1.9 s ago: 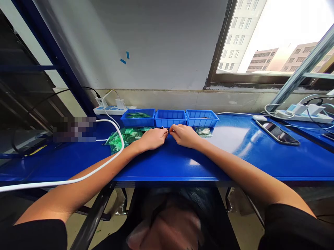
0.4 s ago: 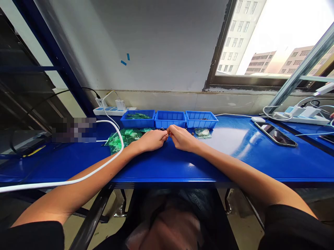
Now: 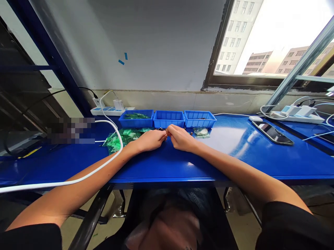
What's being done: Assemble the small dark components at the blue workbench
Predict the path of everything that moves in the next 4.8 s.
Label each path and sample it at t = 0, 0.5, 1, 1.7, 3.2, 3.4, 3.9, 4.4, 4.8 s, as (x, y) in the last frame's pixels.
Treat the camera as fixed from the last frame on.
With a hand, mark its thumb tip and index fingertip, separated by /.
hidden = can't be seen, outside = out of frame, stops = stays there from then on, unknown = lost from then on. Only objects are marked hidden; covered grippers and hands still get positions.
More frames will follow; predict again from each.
left hand: (165, 136)/(164, 142) (163, 135)/(164, 139) (164, 134)/(163, 139) (165, 135)/(163, 140) (165, 133)/(166, 136) (165, 133)/(167, 137) (167, 136)/(165, 139) stops
right hand: (173, 136)/(166, 138) (170, 134)/(169, 136) (171, 133)/(170, 134) stops

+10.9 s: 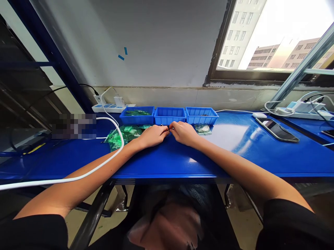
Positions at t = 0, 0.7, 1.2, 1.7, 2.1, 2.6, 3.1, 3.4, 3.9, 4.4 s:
small dark component: (169, 128) (169, 130) (169, 129) (168, 128) (172, 126) (197, 107) (206, 107) (209, 105) (211, 106) hidden
right hand: (171, 130)/(170, 128) (171, 132)/(169, 132) (172, 130)/(169, 129) (172, 130)/(169, 130) (174, 124)/(173, 126) (198, 106)/(197, 109) (206, 106)/(205, 109) (210, 105)/(208, 108) (211, 105)/(209, 107) (209, 103)/(207, 106)

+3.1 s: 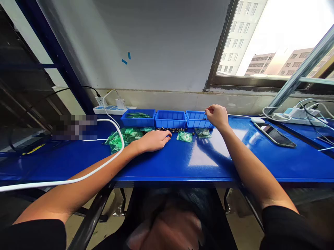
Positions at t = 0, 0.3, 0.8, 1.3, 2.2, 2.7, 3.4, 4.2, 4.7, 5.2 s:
left hand: (169, 138)/(172, 137) (170, 139)/(171, 137) (170, 141)/(172, 137) (170, 141)/(171, 138) (171, 141)/(172, 138) (171, 142)/(170, 140) (170, 142)/(169, 141) (170, 142)/(168, 141) (171, 134)/(168, 133) (171, 129)/(171, 132)
right hand: (206, 111)/(205, 113) (210, 109)/(208, 112) (211, 109)/(209, 111) (209, 108)/(207, 110) (195, 133)/(190, 135) (172, 133)/(170, 135) (170, 134)/(165, 134) (171, 136)/(164, 134) (171, 133)/(165, 129) (172, 129)/(163, 123)

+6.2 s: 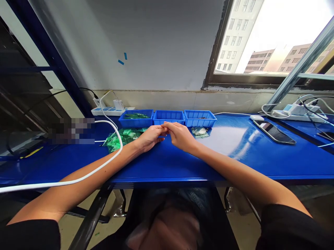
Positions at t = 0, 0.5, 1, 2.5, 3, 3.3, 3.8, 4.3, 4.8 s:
left hand: (171, 129)/(169, 132) (174, 130)/(170, 137) (170, 130)/(170, 134) (167, 132)/(167, 138) stops
right hand: (170, 132)/(159, 128) (172, 129)/(168, 131) (171, 130)/(169, 130) (169, 132)/(168, 131) stops

